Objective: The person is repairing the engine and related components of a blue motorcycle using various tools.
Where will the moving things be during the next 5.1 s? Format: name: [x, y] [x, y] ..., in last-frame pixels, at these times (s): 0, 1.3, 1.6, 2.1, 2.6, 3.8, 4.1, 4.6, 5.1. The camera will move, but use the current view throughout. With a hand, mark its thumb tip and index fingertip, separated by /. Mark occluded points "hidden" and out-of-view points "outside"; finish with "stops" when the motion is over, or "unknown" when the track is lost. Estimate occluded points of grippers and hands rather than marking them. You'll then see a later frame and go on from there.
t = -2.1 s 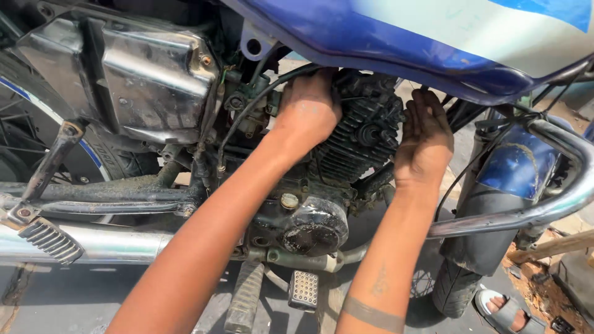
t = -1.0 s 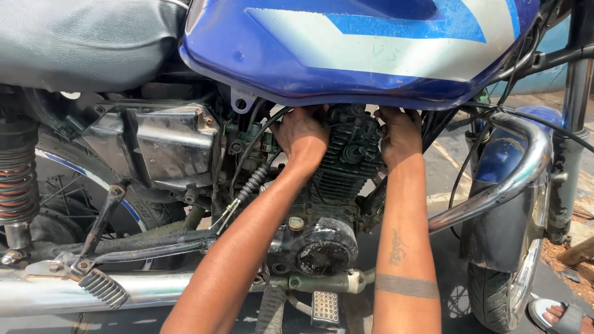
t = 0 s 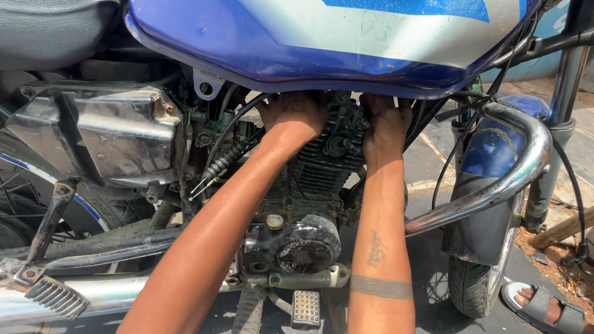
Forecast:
control cable with ribbed rubber boot: [223, 162] [252, 117] [248, 118] [250, 117] [253, 112] [249, 104] [236, 108] [241, 83] [236, 84]
thin black cable with greenish metal end: [204, 184] [254, 145] [249, 146] [249, 144] [251, 146] [245, 144] [240, 145] [250, 117] [240, 120]
left hand: [322, 94]/[305, 90] [377, 92]/[374, 78] [372, 92]/[369, 86] [379, 97]/[391, 88] [389, 96]/[386, 88] [353, 152]/[337, 132] [349, 159]/[335, 140] [316, 177]/[300, 141] [324, 202]/[310, 173]
right hand: [383, 86]/[396, 77] [405, 99]/[409, 91] [406, 97]/[416, 87] [409, 94]/[416, 87] [409, 95]/[411, 85] [417, 86]/[407, 80] [428, 77]/[414, 74] [440, 85]/[425, 79] [429, 86]/[409, 86]

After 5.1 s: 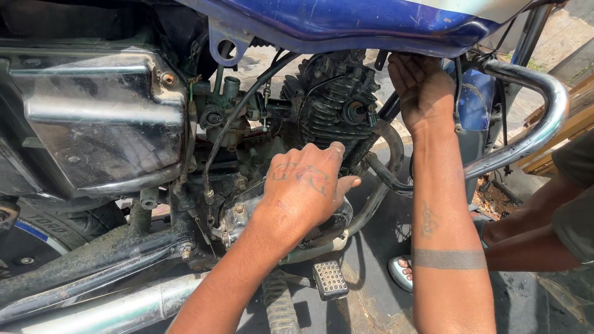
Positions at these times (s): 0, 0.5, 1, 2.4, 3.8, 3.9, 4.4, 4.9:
control cable with ribbed rubber boot: [260, 43] [250, 40] [259, 43] [249, 55] [264, 57] [251, 59] [251, 59] [260, 81]
thin black cable with greenish metal end: [267, 93] [264, 90] [268, 93] [261, 102] [268, 104] [274, 106] [286, 117] [297, 128]
kick-start lever with ribbed grey grip: [297, 170] [305, 171] [324, 215] [316, 196] [324, 209] [330, 192] [305, 166] [310, 198]
left hand: [354, 183]/[330, 150] [340, 179]/[323, 173] [359, 226]/[344, 214] [350, 201]/[333, 188] [361, 213]/[345, 202] [358, 195]/[340, 183] [316, 160]/[304, 158] [335, 202]/[318, 190]
right hand: [437, 50]/[413, 48] [432, 45]/[411, 47] [435, 46]/[420, 54] [414, 57]/[404, 57] [435, 53]/[415, 52] [417, 76]/[405, 73] [303, 91]/[277, 59] [278, 98]/[258, 67]

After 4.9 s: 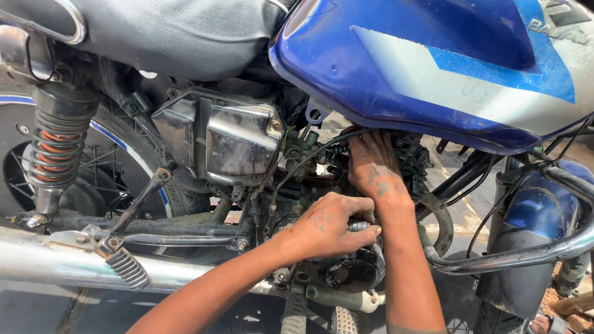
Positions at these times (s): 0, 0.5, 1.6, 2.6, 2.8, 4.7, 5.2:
control cable with ribbed rubber boot: [347, 135] [377, 144] [355, 136] hidden hidden hidden hidden
thin black cable with greenish metal end: [363, 173] [369, 182] [344, 171] [335, 173] [333, 174] hidden hidden
kick-start lever with ribbed grey grip: [358, 225] [346, 219] [348, 204] stops
left hand: [375, 230]/[366, 220] [374, 227]/[357, 226] [338, 185]/[332, 179] [341, 188]/[331, 177] [340, 189]/[326, 170] unknown
right hand: [358, 154]/[350, 130] [380, 175]/[373, 159] [363, 172]/[364, 161] [338, 166]/[335, 145] [348, 165]/[349, 153] [433, 289]/[432, 271] outside

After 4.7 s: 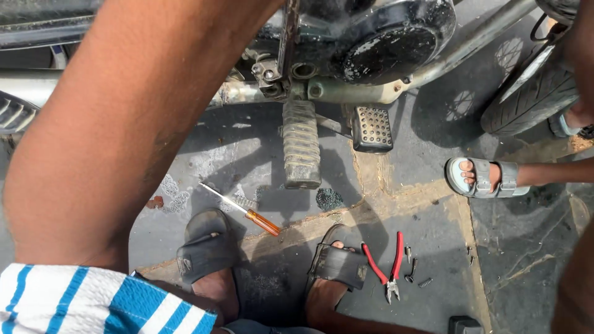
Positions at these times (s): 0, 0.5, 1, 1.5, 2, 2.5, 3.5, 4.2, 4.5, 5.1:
small metal cable sleeve: [409, 253] [435, 204] [465, 144] [504, 69] outside outside outside outside outside hidden
right hand: [508, 102]/[522, 70] [401, 273]/[404, 270] [401, 266]/[406, 272] [467, 96]/[493, 74] [485, 31]/outside outside outside outside outside outside

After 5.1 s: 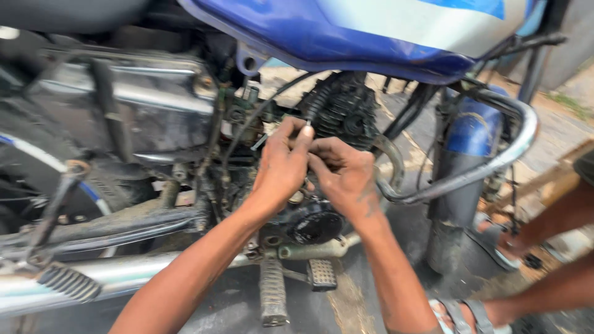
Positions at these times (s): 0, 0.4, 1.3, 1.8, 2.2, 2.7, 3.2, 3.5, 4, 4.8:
control cable with ribbed rubber boot: [318, 100] [311, 94] [321, 110] [315, 111] [318, 111] [320, 112] [322, 113] [321, 114] [321, 116] [316, 118]
small metal cable sleeve: hidden hidden hidden [282, 114] [285, 122] [283, 120] [262, 117] [277, 127] [284, 120] [285, 125]
left hand: [312, 127]/[314, 132] [282, 118]/[282, 110] [292, 118]/[288, 110] [274, 114]/[276, 113] [274, 115]/[278, 119] [276, 123]/[283, 116] [252, 118]/[257, 124] [268, 128]/[273, 135] [278, 126]/[285, 125] [282, 126]/[285, 130]
right hand: [312, 157]/[313, 146] [294, 121]/[281, 96] [300, 120]/[298, 106] [299, 110]/[300, 108] [300, 115]/[301, 113] [303, 115]/[305, 113] [308, 117]/[307, 114] [304, 119]/[305, 114] [304, 119]/[304, 117] [297, 119]/[301, 117]

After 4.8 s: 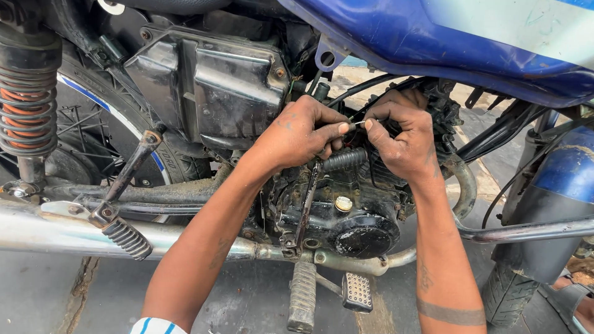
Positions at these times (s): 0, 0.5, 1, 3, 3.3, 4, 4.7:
control cable with ribbed rubber boot: [385, 125] [385, 108] [389, 97] hidden hidden [401, 110] [400, 108]
small metal cable sleeve: [351, 127] [357, 128] hidden hidden hidden [392, 144] [388, 144]
small coil spring: hidden hidden hidden outside [495, 308] [425, 204] [401, 186]
left hand: [348, 128]/[350, 133] [352, 129]/[353, 130] [357, 125]/[357, 116] unknown
right hand: [364, 124]/[369, 123] [368, 134]/[366, 121] [371, 157]/[392, 159] outside [497, 314]/[512, 305] [422, 212]/[440, 203] [396, 190]/[408, 186]

